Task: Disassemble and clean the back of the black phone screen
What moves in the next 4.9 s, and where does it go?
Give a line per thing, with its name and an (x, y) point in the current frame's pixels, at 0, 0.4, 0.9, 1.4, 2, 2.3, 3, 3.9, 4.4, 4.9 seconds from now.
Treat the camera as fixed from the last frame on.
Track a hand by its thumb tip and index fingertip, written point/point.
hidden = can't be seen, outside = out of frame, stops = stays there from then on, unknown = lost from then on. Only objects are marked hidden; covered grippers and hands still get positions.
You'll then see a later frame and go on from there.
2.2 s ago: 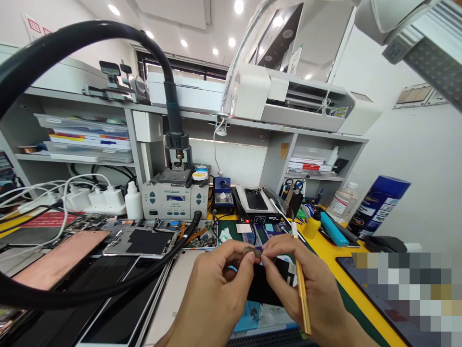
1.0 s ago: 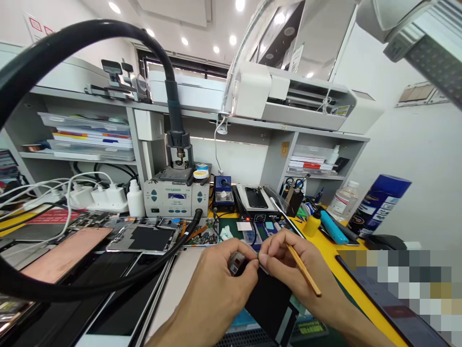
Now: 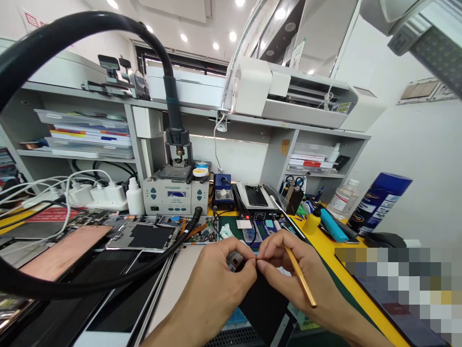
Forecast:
black phone screen: (264, 305) (264, 306) (263, 306) (262, 307) (262, 308) (262, 308) (263, 313) (262, 313) (259, 308) (223, 235)
gold-handled craft knife: (299, 273) (297, 271) (297, 270) (297, 272) (297, 271) (297, 266) (292, 257) (293, 260) (297, 260) (301, 230)
left hand: (257, 261)/(255, 270) (256, 261)/(256, 271) (255, 262)/(254, 270) (254, 264)/(252, 271) (253, 265)/(254, 272) (252, 266)/(254, 272) (254, 268)/(254, 276) (253, 269)/(252, 276) (253, 260)/(250, 271) (209, 213)/(209, 213)
right hand: (260, 262)/(266, 260) (260, 262)/(269, 263) (259, 262)/(272, 264) (259, 263)/(272, 266) (259, 265)/(274, 266) (259, 263)/(273, 263) (258, 266)/(271, 259) (258, 266)/(272, 264) (259, 253)/(268, 254) (283, 227)/(284, 228)

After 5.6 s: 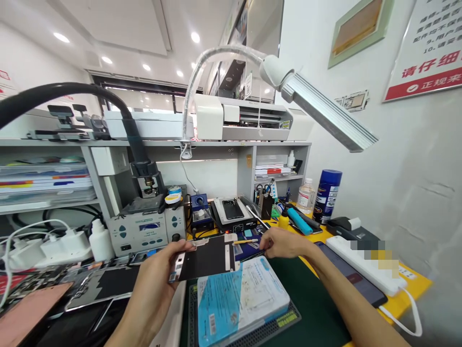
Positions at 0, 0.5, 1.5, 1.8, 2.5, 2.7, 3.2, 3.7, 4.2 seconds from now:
black phone screen: (206, 258) (216, 265) (227, 280) (230, 284) (229, 293) (230, 295) (231, 297) stops
silver metal tweezers: (253, 254) (260, 249) (269, 220) (262, 232) (257, 247) stops
left hand: (187, 242)/(190, 242) (195, 245)/(201, 247) (212, 256)/(214, 258) (218, 254)/(217, 260) (217, 256)/(219, 269) (216, 258)/(219, 272) (214, 262)/(222, 269) (214, 259)/(221, 268) (219, 258)/(217, 275)
right hand: (261, 253)/(259, 248) (263, 246)/(268, 249) (253, 227)/(253, 226) (242, 240)/(243, 240) (233, 261)/(231, 258) (232, 259)/(232, 257) (232, 257)/(231, 258) (232, 257)/(232, 255) (230, 259)/(230, 260)

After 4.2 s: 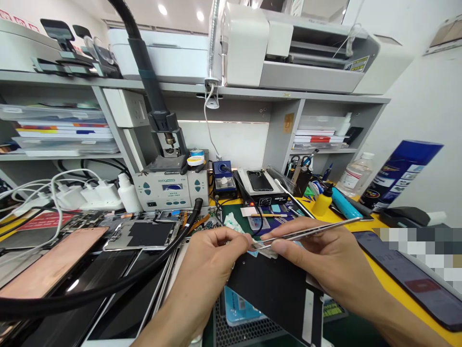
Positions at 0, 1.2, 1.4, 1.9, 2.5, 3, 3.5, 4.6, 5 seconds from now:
silver metal tweezers: (308, 231) (309, 235) (309, 236) (307, 238) (324, 250) (329, 255) (324, 244) (323, 247) (322, 249)
left hand: (255, 235)/(252, 253) (257, 236)/(255, 254) (255, 235)/(253, 254) (256, 239)/(255, 256) (254, 233)/(256, 253) (248, 240)/(258, 244) (257, 247)/(261, 250) (256, 243)/(259, 254) (253, 243)/(256, 254)
right hand: (272, 240)/(268, 239) (274, 243)/(271, 238) (273, 243)/(270, 241) (273, 246)/(272, 247) (280, 252)/(278, 251) (281, 253)/(280, 252) (282, 247)/(278, 244) (280, 253)/(278, 253) (277, 254)/(273, 251)

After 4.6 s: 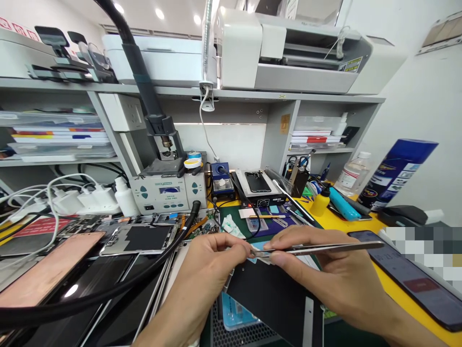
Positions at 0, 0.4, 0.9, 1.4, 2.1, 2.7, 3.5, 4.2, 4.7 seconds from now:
silver metal tweezers: (318, 249) (316, 251) (312, 252) (315, 252) (314, 251) (307, 249) (309, 247) stops
right hand: (276, 255)/(273, 255) (273, 256)/(268, 254) (270, 260)/(265, 256) (272, 258)/(266, 255) stops

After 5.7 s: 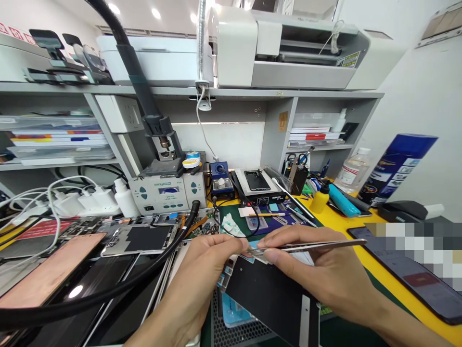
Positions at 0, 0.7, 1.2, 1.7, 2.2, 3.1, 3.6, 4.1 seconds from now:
black phone screen: (268, 292) (268, 294) (268, 291) (272, 291) (278, 288) (283, 290) (285, 290) (287, 292)
silver metal tweezers: (308, 247) (303, 249) (308, 244) (311, 241) (322, 241) (333, 247) (334, 246) (324, 237)
left hand: (250, 241)/(253, 256) (251, 243)/(252, 258) (251, 241)/(255, 254) (251, 242)/(254, 254) (264, 246)/(259, 253) (265, 251)/(264, 258) (269, 251)/(266, 258) (269, 252)/(266, 261)
right hand: (270, 251)/(264, 253) (264, 254)/(258, 254) (268, 250)/(261, 251) (271, 250)/(266, 251) (281, 245)/(278, 249) (288, 255)/(285, 257) (288, 253)/(281, 256) (285, 244)/(284, 249)

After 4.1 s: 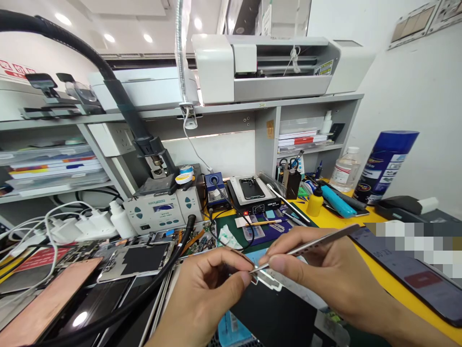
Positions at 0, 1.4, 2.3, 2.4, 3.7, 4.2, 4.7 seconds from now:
silver metal tweezers: (305, 249) (303, 246) (308, 250) (307, 250) (298, 243) (310, 252) (295, 242)
right hand: (268, 258)/(268, 263) (268, 259)/(267, 265) (273, 268)/(268, 269) (272, 267)/(269, 268) (271, 257)/(271, 259) (273, 271)/(267, 268) (268, 254)/(268, 261)

